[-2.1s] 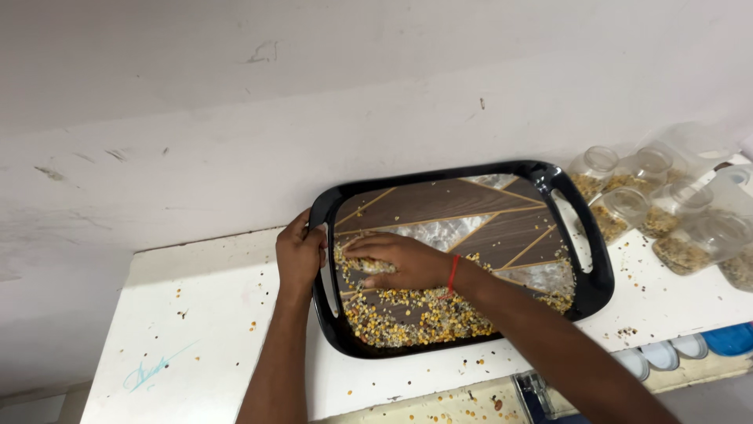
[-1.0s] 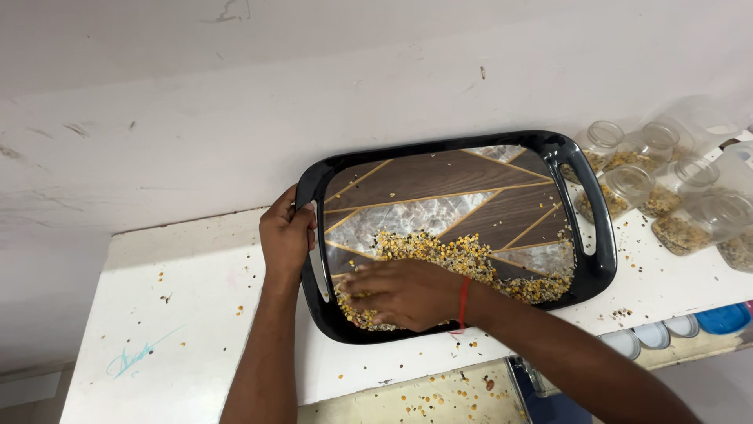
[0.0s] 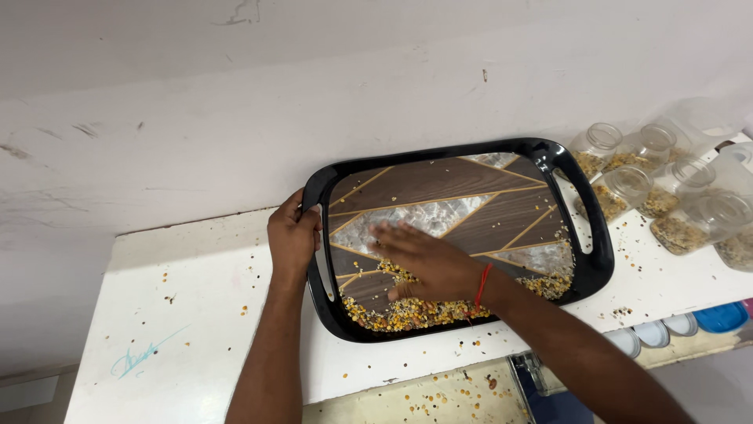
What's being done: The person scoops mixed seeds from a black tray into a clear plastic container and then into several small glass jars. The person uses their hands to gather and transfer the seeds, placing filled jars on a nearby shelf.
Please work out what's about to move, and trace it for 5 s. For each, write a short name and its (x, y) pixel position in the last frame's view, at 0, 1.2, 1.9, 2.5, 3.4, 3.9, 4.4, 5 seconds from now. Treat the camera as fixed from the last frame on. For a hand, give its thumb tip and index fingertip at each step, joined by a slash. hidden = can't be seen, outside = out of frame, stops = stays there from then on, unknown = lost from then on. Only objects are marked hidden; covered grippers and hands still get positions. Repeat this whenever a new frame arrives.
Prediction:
mixed seeds: (421, 297) (428, 285) (438, 289) (438, 289) (438, 289) (440, 289) (446, 291) (430, 285)
left hand: (315, 209)/(316, 189) (323, 213)/(325, 192) (326, 212)/(329, 191) (328, 210)/(328, 187) (326, 213)/(329, 192) stops
right hand: (393, 296)/(371, 240) (399, 334)/(395, 326) (529, 245)/(535, 219) (535, 223)/(540, 197) (569, 287)/(561, 260) (498, 298)/(479, 269) (516, 306)/(518, 265) (435, 303)/(430, 263)

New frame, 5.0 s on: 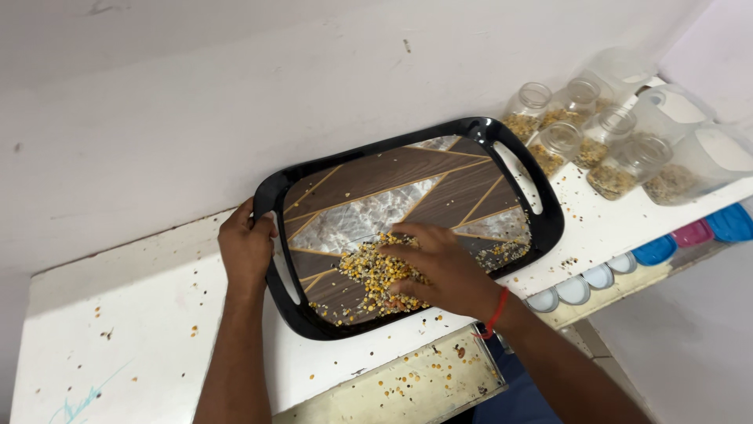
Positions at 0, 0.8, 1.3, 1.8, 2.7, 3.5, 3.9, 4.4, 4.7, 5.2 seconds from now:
small glass jar: (554, 148) (554, 148) (554, 148) (554, 148) (563, 156) (369, 212) (391, 222) (391, 227) stops
mixed seeds: (386, 273) (377, 275) (398, 275) (404, 270) (416, 281) stops
left hand: (269, 216)/(268, 195) (273, 226)/(271, 212) (276, 221)/(271, 210) (372, 196)/(375, 158) (572, 172)/(568, 134) (405, 231)/(370, 184) (424, 250)/(390, 196) (418, 248)/(386, 198) (414, 248)/(386, 203) (416, 250)/(384, 207)
right hand: (392, 291)/(383, 251) (365, 297)/(387, 286) (403, 209)/(418, 234) (441, 195)/(452, 218) (426, 235)/(430, 212) (458, 174)/(464, 197) (426, 126)/(424, 163) (396, 150)/(405, 183) (390, 165)/(401, 199) (393, 176)/(400, 207)

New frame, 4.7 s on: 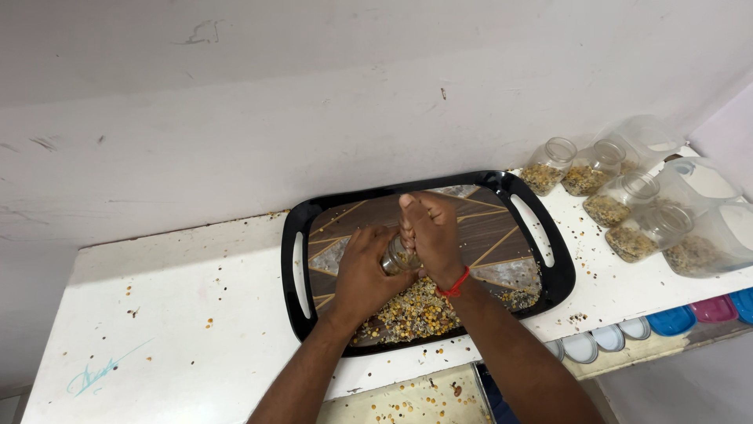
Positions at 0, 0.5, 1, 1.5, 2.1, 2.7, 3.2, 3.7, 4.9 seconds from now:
small glass jar: (400, 254) (401, 255) (393, 255) (385, 254) (383, 253) (383, 261) (379, 256) (381, 249) (362, 236)
mixed seeds: (414, 311) (414, 311) (414, 311) (398, 320) (412, 308) (407, 310) (407, 310) (407, 310) (377, 314)
left hand: (419, 276)/(399, 230) (420, 278)/(396, 234) (418, 275)/(390, 227) (406, 267)/(385, 226) (411, 271)/(386, 225) (408, 277)/(391, 240) (400, 269)/(381, 230) (398, 256)/(374, 216) (388, 256)/(355, 209)
right hand: (407, 198)/(413, 230) (409, 208)/(412, 236) (435, 265)/(431, 266) (400, 330)/(396, 309) (426, 265)/(435, 272) (370, 231)/(387, 233) (379, 241)/(382, 236) (424, 263)/(427, 256) (381, 329)/(370, 304)

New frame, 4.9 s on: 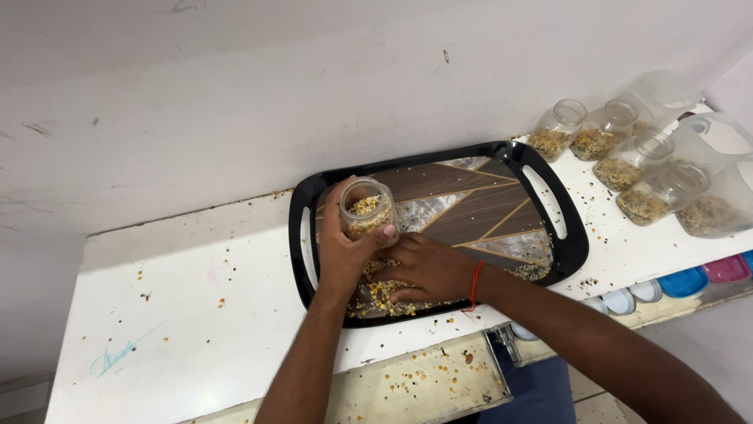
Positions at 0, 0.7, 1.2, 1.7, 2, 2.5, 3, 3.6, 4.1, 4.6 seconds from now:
small glass jar: (367, 210) (401, 226) (403, 223) (390, 213) (387, 210) (429, 266) (468, 308) (474, 325) (479, 322) (496, 323)
silver metal jar lid: (524, 331) (524, 331) (524, 331) (524, 331) (524, 331) (558, 332) (487, 296) (501, 321) (513, 317) (530, 315)
mixed seeds: (386, 289) (415, 261) stops
left hand: (395, 229)/(358, 181) (428, 259)/(395, 192) (429, 254)/(392, 196) (419, 241)/(381, 184) (419, 237)/(374, 180) (459, 304)/(416, 229) (489, 340)/(465, 272) (497, 360)/(460, 270) (515, 380)/(451, 262) (522, 366)/(483, 268)
right hand: (391, 302)/(378, 278) (419, 187)/(444, 203) (416, 163)/(440, 189) (452, 240)/(449, 216) (572, 287)/(570, 283) (575, 343)/(571, 342) (501, 269)/(489, 284) (516, 345)/(481, 284) (524, 339)/(512, 298) (513, 341)/(522, 296)

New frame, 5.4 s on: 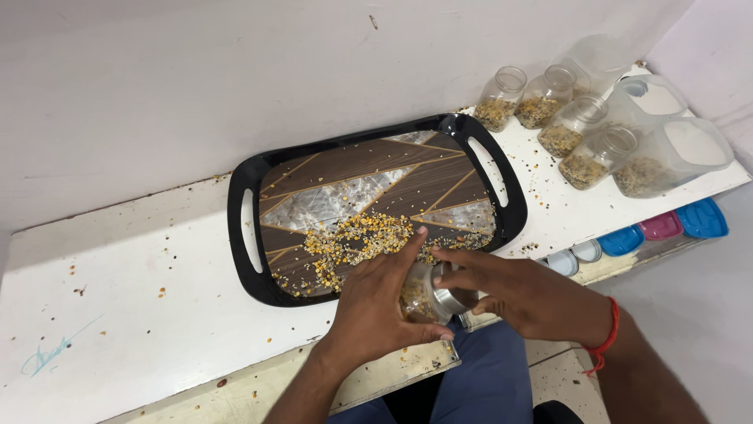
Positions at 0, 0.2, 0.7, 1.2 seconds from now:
right hand: (483, 310)/(440, 279) (480, 298)/(436, 277) (465, 308)/(434, 272) (447, 311)/(433, 255)

